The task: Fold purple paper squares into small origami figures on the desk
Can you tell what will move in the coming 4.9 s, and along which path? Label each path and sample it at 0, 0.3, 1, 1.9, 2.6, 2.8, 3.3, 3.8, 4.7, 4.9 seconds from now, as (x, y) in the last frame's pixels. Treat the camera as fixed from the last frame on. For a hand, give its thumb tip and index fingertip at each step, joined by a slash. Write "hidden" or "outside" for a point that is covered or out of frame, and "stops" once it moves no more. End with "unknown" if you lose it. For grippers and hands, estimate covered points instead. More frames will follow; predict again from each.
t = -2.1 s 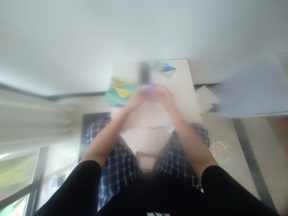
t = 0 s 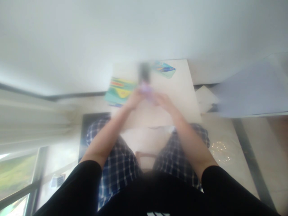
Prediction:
right hand: (152, 94)/(151, 99) (155, 92)/(154, 100) (154, 93)/(152, 98) (149, 100)/(150, 99) (148, 102)/(150, 102) (147, 102)/(150, 102) (148, 100)/(149, 101) (148, 98)/(148, 99) (147, 104)/(147, 106) (149, 98)/(148, 100)

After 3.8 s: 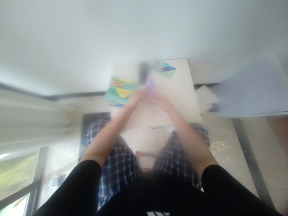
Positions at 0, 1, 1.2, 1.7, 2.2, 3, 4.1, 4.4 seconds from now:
folded purple origami paper: (149, 88) (146, 90) (148, 92) (149, 95) (150, 93) (150, 97) stops
left hand: (149, 91)/(149, 94) (148, 89)/(147, 92) (150, 92)/(149, 92) (149, 88)/(151, 89) (149, 89)/(149, 89) (147, 89)/(147, 90) (145, 86)/(145, 89) (144, 87)/(145, 89)
right hand: (148, 98)/(148, 99) (147, 104)/(147, 106) (149, 97)/(148, 100) (151, 98)/(150, 103) stops

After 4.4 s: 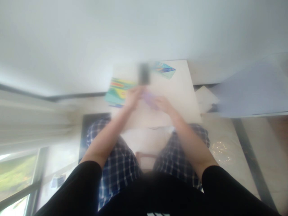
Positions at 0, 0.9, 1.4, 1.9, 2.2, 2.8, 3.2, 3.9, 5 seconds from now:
folded purple origami paper: (150, 98) (150, 97) (153, 102) (155, 107) (154, 108) (154, 109) (152, 109) stops
left hand: (144, 87)/(145, 89) (142, 87)/(143, 90) (148, 91)/(149, 90) (151, 96)/(153, 94) (152, 96)/(153, 95) (151, 97)/(151, 97) stops
right hand: (149, 98)/(149, 104) (150, 97)/(148, 101) (152, 95)/(150, 91) (153, 94)/(153, 95) (153, 96)/(153, 96) (152, 98)/(152, 99) stops

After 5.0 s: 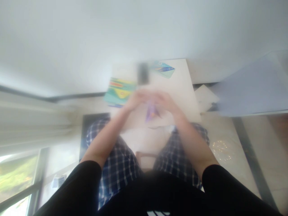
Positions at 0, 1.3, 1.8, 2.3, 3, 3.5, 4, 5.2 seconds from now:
folded purple origami paper: (151, 110) (155, 106) (156, 108) (156, 107) (149, 94) (147, 94) (145, 92) (148, 98)
left hand: (151, 98)/(151, 97) (153, 98)/(152, 96) (153, 98)/(151, 99) (154, 98)/(153, 98) (147, 88)/(147, 90) (148, 92)/(146, 94) (147, 92)/(146, 92) (145, 91)/(148, 91)
right hand: (151, 98)/(151, 98) (154, 95)/(153, 95) (153, 96)/(153, 99) (154, 94)/(154, 97) (150, 98)/(152, 100) (148, 97)/(150, 101) (145, 102)/(145, 101) (149, 96)/(147, 103)

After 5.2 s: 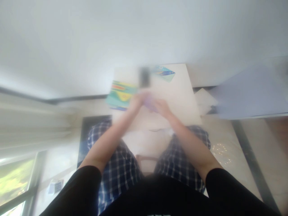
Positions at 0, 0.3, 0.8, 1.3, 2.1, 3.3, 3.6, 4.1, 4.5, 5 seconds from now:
folded purple origami paper: (149, 101) (148, 100) (148, 94) (147, 96) (146, 97) (146, 98) (147, 100) (147, 100) (149, 98) (147, 93)
left hand: (146, 94)/(149, 94) (145, 95)/(148, 94) (153, 96)/(151, 99) (148, 93)/(146, 96) (141, 88)/(144, 92) (149, 97)/(148, 98) (147, 95)/(146, 97) (144, 90)/(143, 95) (144, 94)/(143, 93) (139, 92)/(138, 89)
right hand: (150, 99)/(148, 105) (148, 102)/(147, 104) (151, 102)/(150, 100) (151, 104)/(148, 101) (150, 106)/(147, 102) (150, 100)/(149, 106) (151, 100)/(150, 108) (151, 100)/(150, 108) (154, 98)/(152, 104) (156, 97)/(156, 99)

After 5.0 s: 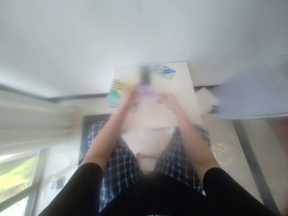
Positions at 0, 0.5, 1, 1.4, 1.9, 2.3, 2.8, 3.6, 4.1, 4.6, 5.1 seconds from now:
folded purple origami paper: (147, 92) (150, 95) (155, 97) (156, 101) (156, 100) (157, 102) (155, 92) (148, 93) (148, 93) (148, 94) (149, 96)
left hand: (139, 90)/(138, 87) (147, 96)/(147, 93) (153, 104)/(151, 103) (154, 103)/(155, 102) (155, 104)/(155, 102) (158, 107)/(156, 105) (149, 95)/(149, 92) (151, 96)/(149, 95) (150, 96)/(149, 95) (152, 95)/(151, 94) (153, 95)/(153, 95)
right hand: (156, 96)/(156, 98) (161, 94)/(159, 97) (156, 93)/(155, 90) (152, 98)/(152, 100) (155, 93)/(153, 99) (157, 91)/(153, 98) (162, 87)/(160, 88) (155, 94)/(153, 92) (156, 96)/(151, 94) (154, 97)/(151, 95) (155, 96)/(152, 97)

